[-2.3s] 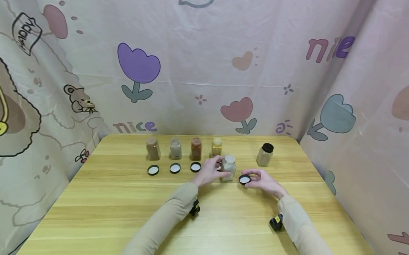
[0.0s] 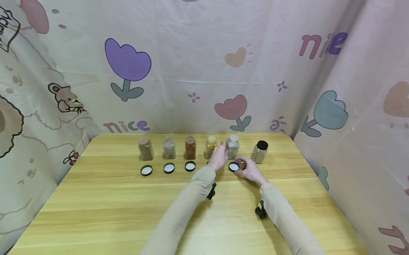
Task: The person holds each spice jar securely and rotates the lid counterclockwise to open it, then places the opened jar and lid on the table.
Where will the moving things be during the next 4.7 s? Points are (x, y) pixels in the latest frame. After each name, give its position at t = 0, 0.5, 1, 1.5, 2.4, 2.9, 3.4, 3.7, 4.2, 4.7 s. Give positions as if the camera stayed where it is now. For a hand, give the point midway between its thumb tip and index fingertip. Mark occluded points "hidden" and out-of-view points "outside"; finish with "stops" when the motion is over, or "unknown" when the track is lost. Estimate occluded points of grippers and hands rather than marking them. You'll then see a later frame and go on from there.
spice jar with beige powder: (259, 152) (259, 152) (259, 152) (259, 152) (258, 155) (256, 165) (249, 173) (242, 175) (229, 176) (218, 175)
black lid with white liner: (262, 145) (262, 145) (262, 145) (262, 145) (261, 147) (259, 157) (252, 165) (244, 168) (231, 167) (219, 167)
left hand: (224, 148) (224, 148) (226, 151) (226, 153) (215, 154) (209, 158) (202, 158) (201, 161) (201, 168) (205, 173)
right hand: (232, 167) (239, 168) (256, 165) (264, 153) (257, 152) (255, 165) (247, 175) (239, 177) (227, 177) (217, 173)

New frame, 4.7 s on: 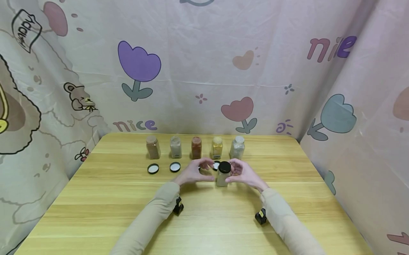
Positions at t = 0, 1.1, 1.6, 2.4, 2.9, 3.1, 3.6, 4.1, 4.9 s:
left hand: (210, 172) (221, 179) stops

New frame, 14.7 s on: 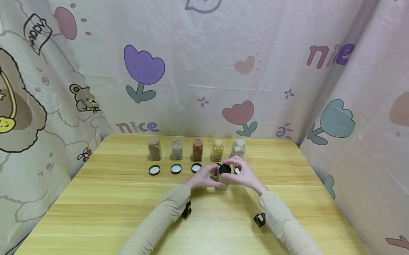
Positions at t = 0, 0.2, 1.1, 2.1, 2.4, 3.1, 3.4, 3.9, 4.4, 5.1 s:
spice jar with beige powder: (223, 179) (223, 179) (223, 179) (223, 178) (223, 178) (225, 177) (228, 178) (236, 176) (244, 175) (253, 167)
black lid with white liner: (225, 169) (224, 169) (224, 170) (225, 168) (229, 167) (241, 173) (246, 177) (256, 182) (262, 184) (263, 183)
left hand: (220, 182) (221, 182) (220, 182) (220, 182) (220, 182) (222, 182) (225, 182) (231, 178) (241, 176) (249, 166)
right hand: (219, 171) (220, 171) (219, 171) (218, 169) (222, 168) (238, 173) (244, 177) (255, 182) (260, 186) (260, 184)

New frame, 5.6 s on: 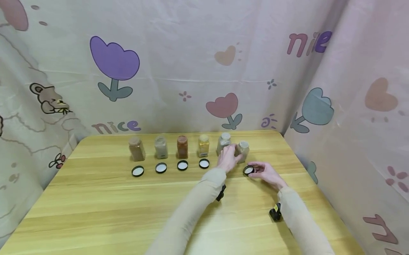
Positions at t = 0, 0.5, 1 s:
spice jar with beige powder: (242, 152) (242, 148) (246, 145)

